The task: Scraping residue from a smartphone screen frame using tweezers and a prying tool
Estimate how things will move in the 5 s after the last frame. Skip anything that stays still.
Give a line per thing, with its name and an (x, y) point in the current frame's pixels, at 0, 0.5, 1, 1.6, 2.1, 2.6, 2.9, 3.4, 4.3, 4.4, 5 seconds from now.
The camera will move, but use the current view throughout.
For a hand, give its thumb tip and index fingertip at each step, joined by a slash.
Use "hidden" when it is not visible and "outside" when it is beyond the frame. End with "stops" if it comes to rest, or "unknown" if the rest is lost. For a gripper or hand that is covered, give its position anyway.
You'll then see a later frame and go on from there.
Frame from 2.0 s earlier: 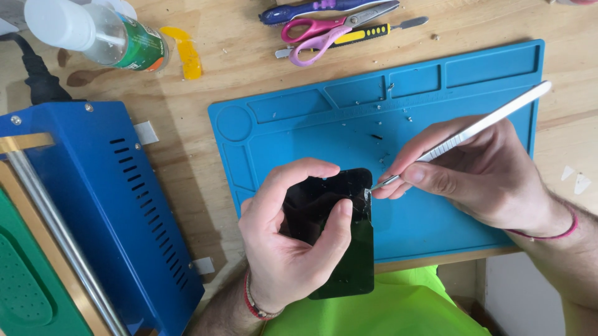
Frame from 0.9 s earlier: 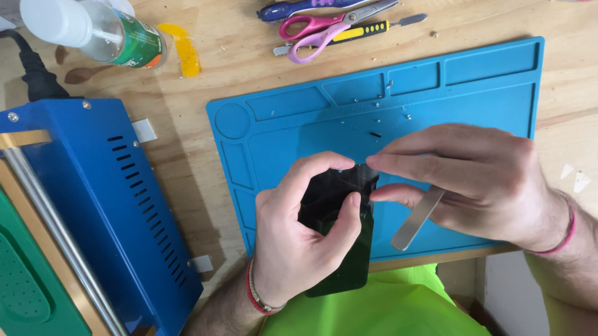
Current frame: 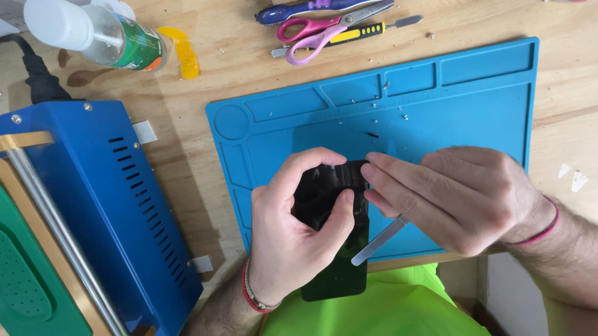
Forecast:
black smartphone screen: (333, 224) (332, 224) (331, 222) (332, 221) (329, 224) (334, 228) (332, 237) (327, 237) (335, 235) stops
silver metal scalpel: (400, 222) (405, 224) (404, 212) (422, 203) (400, 201) (405, 182) (410, 179) (419, 139) (551, 141) (577, 172) outside
left hand: (351, 192)/(342, 165) (349, 191)/(340, 165) (347, 187)/(339, 160) (348, 187)/(337, 161) (348, 191)/(339, 163) (351, 197)/(344, 167) (353, 201)/(344, 173) (345, 202)/(334, 171) (349, 195)/(337, 169) stops
right hand: (369, 191)/(370, 168) (384, 194)/(372, 168) (369, 189)/(369, 165) (384, 188)/(374, 171) (370, 193)/(373, 171) (383, 192)/(382, 189) (393, 190)/(397, 202) (381, 148)/(391, 142) (566, 166)/(546, 221) (588, 210)/(552, 260) outside/(584, 311)

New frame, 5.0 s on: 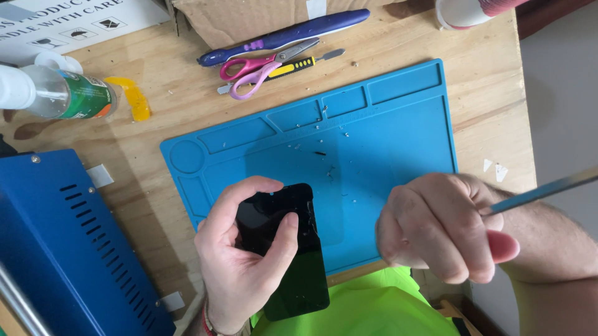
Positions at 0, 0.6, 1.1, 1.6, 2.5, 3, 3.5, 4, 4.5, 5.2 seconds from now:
black smartphone screen: (283, 251) (270, 247) (274, 250) (274, 252) (272, 251) (273, 253) (273, 254) (296, 238) (324, 231) (326, 239)
silver metal scalpel: (500, 206) (392, 144) (393, 186) (400, 199) (395, 188) (393, 172) (391, 161) (394, 166) (390, 160) (387, 167)
left hand: (295, 214)/(280, 192) (277, 211)/(257, 186) (280, 211)/(262, 187) (280, 211)/(262, 184) (283, 214)/(265, 189) (286, 218)/(270, 191) (289, 221)/(272, 194) (285, 208)/(264, 185) (298, 208)/(295, 186) (295, 209)/(296, 212)
right hand: (512, 253)/(487, 286) (358, 174)/(339, 170) (333, 201)/(327, 188) (334, 205)/(332, 197) (337, 202)/(330, 193) (341, 199)/(331, 192) (343, 196)/(329, 191) (341, 181)/(341, 176) (341, 186)/(337, 174) (347, 191)/(341, 184)

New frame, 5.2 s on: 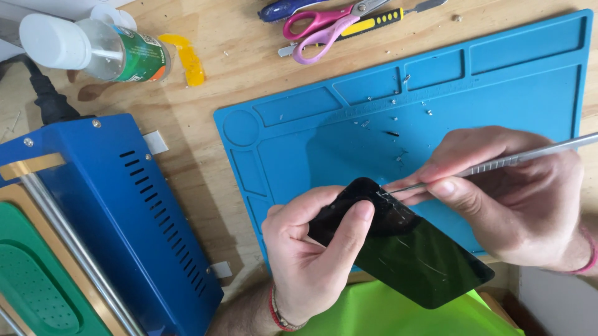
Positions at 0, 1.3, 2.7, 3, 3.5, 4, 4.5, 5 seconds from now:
black smartphone screen: (400, 243) (393, 243) (373, 258) stops
silver metal scalpel: (499, 163) (494, 150) (488, 150) (493, 147) (490, 138) (486, 150) stops
left hand: (366, 204)/(363, 205) (368, 204)/(367, 200) (372, 215)/(371, 223) (372, 217)/(370, 221) (373, 216)/(371, 223) (374, 216)/(371, 220) stops
right hand: (434, 187)/(425, 178) (428, 184)/(414, 173) (423, 192)/(409, 191) (422, 193)/(403, 191) (420, 200)/(407, 192) (422, 206)/(407, 201) (424, 201)/(406, 197) (423, 207)/(401, 201)

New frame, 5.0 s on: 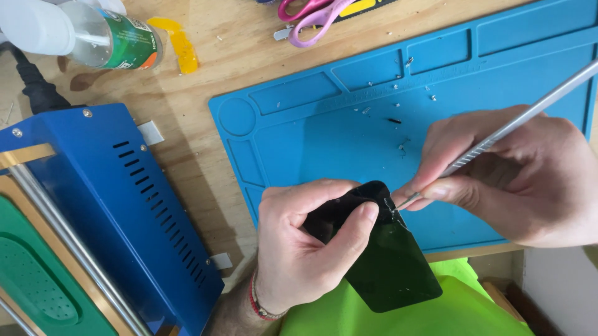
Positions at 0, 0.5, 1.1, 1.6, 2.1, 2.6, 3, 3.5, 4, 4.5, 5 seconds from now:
silver metal scalpel: (501, 133) (494, 111) (511, 111) (513, 113) (518, 113) (512, 116) (510, 126) (511, 115) (504, 111) (506, 106) (511, 117)
left hand: (376, 206)/(375, 205) (378, 210)/(375, 212) (372, 199)/(366, 213) (367, 197)/(366, 205) (369, 199)/(366, 211) (371, 200)/(363, 216) (370, 199)/(363, 215) (373, 203)/(367, 213) (373, 203)/(365, 220) (375, 204)/(370, 218) (375, 199)/(369, 211)
right hand: (429, 195)/(406, 189) (430, 190)/(416, 187) (427, 196)/(413, 184) (427, 188)/(407, 179) (433, 196)/(413, 187) (426, 191)/(403, 188) (422, 194)/(399, 188) (424, 196)/(403, 192) (430, 195)/(406, 191) (430, 174)/(415, 167) (436, 164)/(423, 159)

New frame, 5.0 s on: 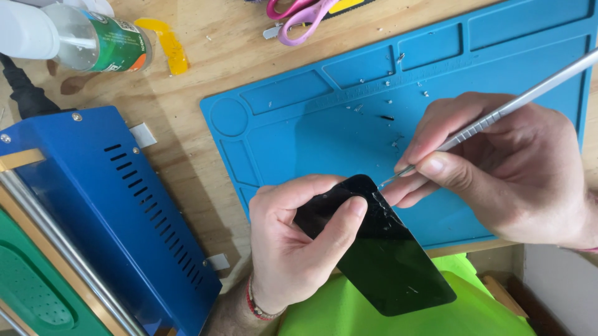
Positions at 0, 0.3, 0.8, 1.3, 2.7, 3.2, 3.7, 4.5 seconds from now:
black smartphone screen: (374, 245) (373, 246) (377, 249) (372, 257) (373, 275) (375, 278) (370, 240) (368, 232)
silver metal scalpel: (495, 116) (495, 115) (470, 191) (449, 198) (464, 195) (504, 146) (456, 178) (452, 191)
left hand: (363, 199)/(359, 211) (364, 202)/(359, 213) (370, 212)/(370, 208) (373, 213)/(370, 216) (380, 225)/(382, 220) (379, 227)/(375, 220) (373, 201)/(370, 197) (364, 197)/(363, 185)
right hand: (424, 164)/(411, 158) (424, 165)/(411, 161) (395, 215)/(382, 187) (400, 202)/(393, 189) (406, 209)/(400, 201) (440, 152)/(425, 160) (392, 179)/(387, 179) (386, 199)/(381, 191)

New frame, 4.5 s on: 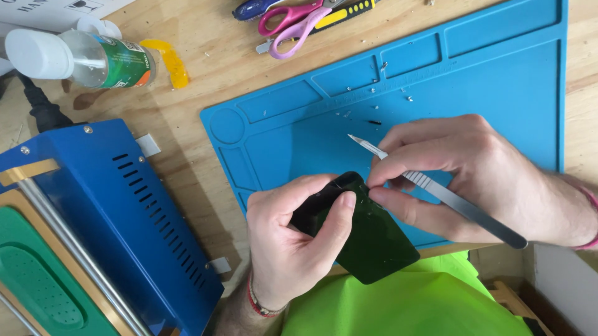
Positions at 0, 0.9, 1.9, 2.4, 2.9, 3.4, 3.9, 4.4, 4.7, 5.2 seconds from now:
black smartphone screen: (357, 229) (356, 247) (350, 254) (349, 253) (350, 253) (352, 259) (353, 268) stops
silver metal scalpel: (434, 188) (504, 128) (465, 152) (463, 154) (464, 151) (465, 146) (465, 137) (467, 140) (467, 140) (461, 127)
left hand: (352, 195)/(352, 185) (345, 200)/(342, 208) (346, 205)/(342, 216) (346, 204)/(341, 213) (349, 208)/(347, 209) (352, 212)/(351, 219) (362, 221)/(360, 225) (365, 224)/(368, 229) (365, 223)/(361, 232) (360, 220)/(357, 228)
right hand: (373, 197)/(368, 190) (452, 143)/(435, 109) (401, 201)/(401, 187) (400, 203)/(399, 187) (401, 202)/(402, 186) (403, 207)/(403, 189) (406, 215)/(394, 204) (406, 222)/(398, 212) (408, 220)/(402, 212) (405, 212)/(395, 199)

